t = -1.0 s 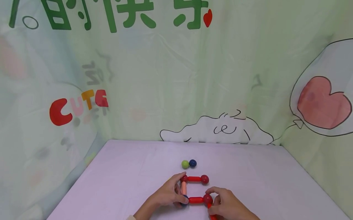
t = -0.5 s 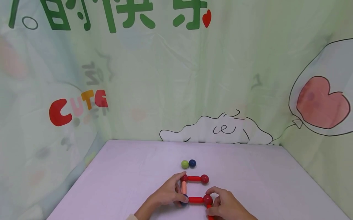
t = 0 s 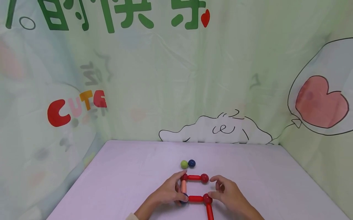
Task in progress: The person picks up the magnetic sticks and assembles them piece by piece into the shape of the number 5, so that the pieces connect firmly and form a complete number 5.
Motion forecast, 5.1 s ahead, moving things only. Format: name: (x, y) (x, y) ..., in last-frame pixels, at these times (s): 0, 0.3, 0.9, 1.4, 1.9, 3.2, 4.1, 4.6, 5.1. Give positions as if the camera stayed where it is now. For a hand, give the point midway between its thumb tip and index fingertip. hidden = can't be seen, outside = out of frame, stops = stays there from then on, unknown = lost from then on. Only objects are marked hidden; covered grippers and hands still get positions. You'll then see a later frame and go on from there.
dark blue magnetic ball: (192, 163) (192, 163) (192, 163) (192, 163) (193, 165) (190, 163) (187, 181) (189, 201) (196, 216)
left hand: (196, 183) (196, 182) (190, 164) (200, 162) (202, 166) (200, 163) (197, 182) (200, 203) (206, 216)

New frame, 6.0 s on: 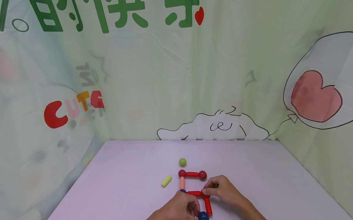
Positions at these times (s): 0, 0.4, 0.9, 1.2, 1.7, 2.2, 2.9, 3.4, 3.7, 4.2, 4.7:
dark blue magnetic ball: (203, 216) (212, 218) stops
pale yellow magnetic stick: (167, 181) (167, 181) (167, 181) (167, 181) (167, 180) (168, 179) (169, 182) (174, 186) (180, 193) (190, 209) (197, 219)
left hand: (209, 216) (211, 219) (205, 213) (198, 202) (183, 182) (177, 179) (177, 183) (183, 187) (189, 194) (199, 210) (208, 218)

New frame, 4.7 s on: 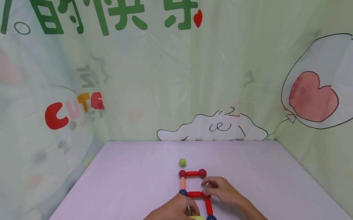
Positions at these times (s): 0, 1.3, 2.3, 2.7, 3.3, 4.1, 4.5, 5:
green magnetic ball: (183, 163) (183, 163) (183, 163) (183, 163) (183, 163) (181, 164) (177, 164) (178, 188)
left hand: (208, 217) (204, 210) (193, 167) (193, 162) (194, 164) (192, 164) (188, 166) (190, 190)

